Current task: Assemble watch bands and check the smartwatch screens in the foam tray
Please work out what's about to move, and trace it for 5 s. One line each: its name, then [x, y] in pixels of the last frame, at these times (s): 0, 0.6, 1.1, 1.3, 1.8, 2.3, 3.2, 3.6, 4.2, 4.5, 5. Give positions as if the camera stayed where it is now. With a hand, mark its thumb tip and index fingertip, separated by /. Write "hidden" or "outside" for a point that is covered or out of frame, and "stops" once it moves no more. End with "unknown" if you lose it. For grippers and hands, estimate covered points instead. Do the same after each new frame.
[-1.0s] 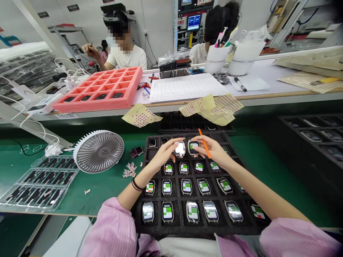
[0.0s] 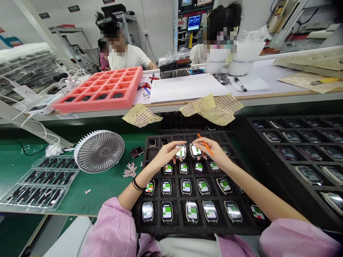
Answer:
smartwatch body: [195, 150] [196, 150] [191, 148] [192, 150] [194, 148] [196, 150] [194, 147] [193, 149] [189, 152] stops
left hand: [183, 148]/[187, 143] [181, 147]/[187, 144] [186, 154]/[186, 143] [184, 148]/[186, 148] [188, 155]/[187, 144] [184, 146]/[187, 147] [180, 144]/[185, 141] [183, 147]/[185, 141] [182, 144]/[186, 144] [187, 156]/[187, 141] [187, 159]/[189, 146]
right hand: [193, 146]/[193, 145] [192, 147]/[193, 144] [191, 153]/[189, 143] [192, 147]/[189, 145] [191, 153]/[192, 143] [192, 146]/[193, 144] [191, 154]/[191, 144] [193, 146]/[191, 143] [190, 147]/[187, 145] [191, 146]/[187, 145] [189, 155]/[186, 147]

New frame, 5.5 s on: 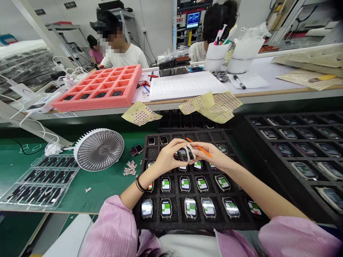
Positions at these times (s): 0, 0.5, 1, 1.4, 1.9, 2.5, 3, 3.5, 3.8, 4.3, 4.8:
orange stick tool: [200, 148] [200, 150] [200, 153] [217, 140] [228, 151] [225, 155] [225, 146] [200, 149] [203, 147] [197, 133] [196, 142]
smartwatch body: [183, 154] [184, 156] [184, 158] [181, 152] [181, 154] [182, 155] [182, 153] [182, 152] [182, 152] [176, 135] [177, 138]
smartwatch body: [190, 152] [191, 153] [191, 154] [188, 150] [189, 152] [190, 153] [189, 151] [189, 149] [192, 149] [188, 136] [190, 137]
left hand: [191, 161]/[192, 146] [191, 162]/[192, 147] [192, 163]/[194, 149] [190, 159]/[188, 144] [191, 161]/[190, 145] [192, 161]/[191, 146] [190, 158]/[189, 144] [194, 165]/[186, 132] [193, 163]/[180, 129] [183, 141]/[180, 127] [165, 157]/[167, 149]
right hand: [191, 151]/[183, 147] [190, 155]/[182, 148] [190, 160]/[185, 151] [220, 135]/[199, 139] [231, 140]/[211, 154] [225, 144]/[206, 159] [222, 139]/[205, 151] [189, 151]/[201, 154] [192, 152]/[205, 155] [185, 135]/[196, 136] [192, 144]/[195, 146]

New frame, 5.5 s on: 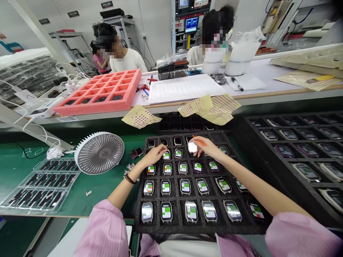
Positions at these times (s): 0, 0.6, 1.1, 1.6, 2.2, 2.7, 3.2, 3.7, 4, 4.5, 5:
orange stick tool: [200, 141] [206, 140] [205, 141] [204, 141] [204, 143] [204, 144] [206, 143] [211, 140] [205, 141] stops
smartwatch body: [167, 154] [167, 154] [168, 154] [170, 143] [179, 145] [180, 146] [180, 144] [173, 143] [177, 140] [177, 141] [178, 145]
smartwatch body: [192, 147] [198, 145] [197, 146] [196, 144] [195, 144] [195, 145] [197, 145] [203, 142] [195, 142] [195, 144] [197, 146]
left hand: [166, 151]/[168, 151] [167, 152]/[169, 150] [169, 152]/[171, 149] [174, 149]/[173, 138] [180, 140]/[182, 139] [182, 142]/[183, 139] [183, 143]/[183, 138] [176, 157]/[175, 135] [181, 143]/[179, 133] [179, 140]/[180, 135] [177, 139]/[181, 140]
right hand: [191, 142]/[189, 143] [198, 140]/[196, 141] [197, 141]/[194, 142] [195, 148]/[193, 141] [197, 148]/[192, 144] [197, 148]/[193, 145] [197, 149]/[194, 143] [206, 156]/[200, 141] [195, 154]/[193, 141] [196, 149]/[192, 142] [198, 144]/[194, 143]

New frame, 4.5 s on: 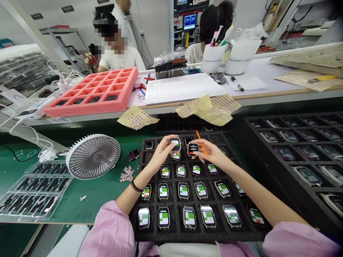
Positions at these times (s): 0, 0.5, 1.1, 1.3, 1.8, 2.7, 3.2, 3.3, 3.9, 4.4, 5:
smartwatch body: [175, 144] [176, 148] [179, 147] [177, 149] stops
left hand: [177, 143]/[178, 137] [175, 142]/[179, 142] [182, 149]/[182, 140] [178, 144]/[181, 142] [181, 146]/[181, 145] [179, 145]/[183, 145] [180, 145]/[184, 146] [180, 146]/[184, 146] [180, 145]/[182, 145] [186, 155]/[186, 144] [186, 155]/[185, 146]
right hand: [194, 152]/[191, 144] [196, 147]/[193, 145] [195, 152]/[193, 143] [197, 148]/[194, 144] [198, 145]/[194, 145] [197, 147]/[195, 146] [197, 147]/[196, 147] [196, 148]/[195, 147] [194, 151]/[193, 145] stops

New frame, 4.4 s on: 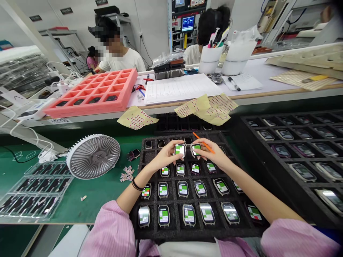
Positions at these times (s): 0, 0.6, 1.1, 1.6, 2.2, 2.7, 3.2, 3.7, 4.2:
orange stick tool: [203, 143] [202, 142] [203, 143] [201, 143] [199, 148] [202, 155] [202, 156] [202, 154] [213, 142]
smartwatch body: [180, 150] [178, 150] [177, 150] [176, 151] [177, 155] [177, 158] [177, 160] [177, 160] [183, 157]
smartwatch body: [196, 150] [194, 150] [196, 149] [193, 150] [186, 154] [186, 159] [187, 160] [186, 159] [190, 156]
left hand: [185, 154]/[185, 143] [185, 154]/[184, 145] [181, 148]/[183, 143] [179, 143]/[182, 145] [189, 160]/[191, 145] [192, 164]/[191, 150] [192, 167]/[193, 151] [192, 165]/[192, 151] [191, 165]/[190, 148]
right hand: [193, 150]/[193, 145] [193, 150]/[192, 144] [192, 154]/[193, 145] [193, 152]/[190, 144] [190, 149]/[185, 145] [192, 159]/[184, 150] [191, 163]/[185, 153] [193, 162]/[184, 151] [211, 147]/[196, 142]

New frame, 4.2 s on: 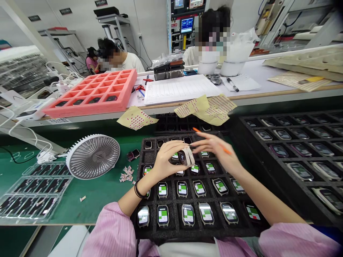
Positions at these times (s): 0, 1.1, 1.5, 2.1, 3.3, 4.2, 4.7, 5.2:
orange stick tool: [212, 141] [230, 162] [221, 148] [202, 150] [222, 133] [212, 143] [209, 146] [206, 143]
smartwatch body: [182, 157] [182, 156] [182, 155] [185, 154] [193, 136] [201, 139] stops
smartwatch body: [189, 156] [189, 154] [189, 153] [193, 151] [215, 137] stops
smartwatch body: [205, 153] [205, 153] [205, 153] [205, 153] [205, 153] [205, 153] [206, 152] [205, 145]
left hand: [191, 165]/[190, 148] [190, 163]/[189, 147] [188, 162]/[188, 147] [193, 164]/[187, 146] [192, 135]/[195, 130] [196, 143]/[197, 143] [177, 156]/[179, 152] [176, 158]/[176, 148]
right hand: [210, 146]/[195, 141] [232, 153]/[208, 163] [217, 148]/[209, 157] [192, 155]/[204, 157] [213, 136]/[222, 137] [205, 145]/[202, 146] [202, 147]/[201, 148] [199, 149]/[197, 137]

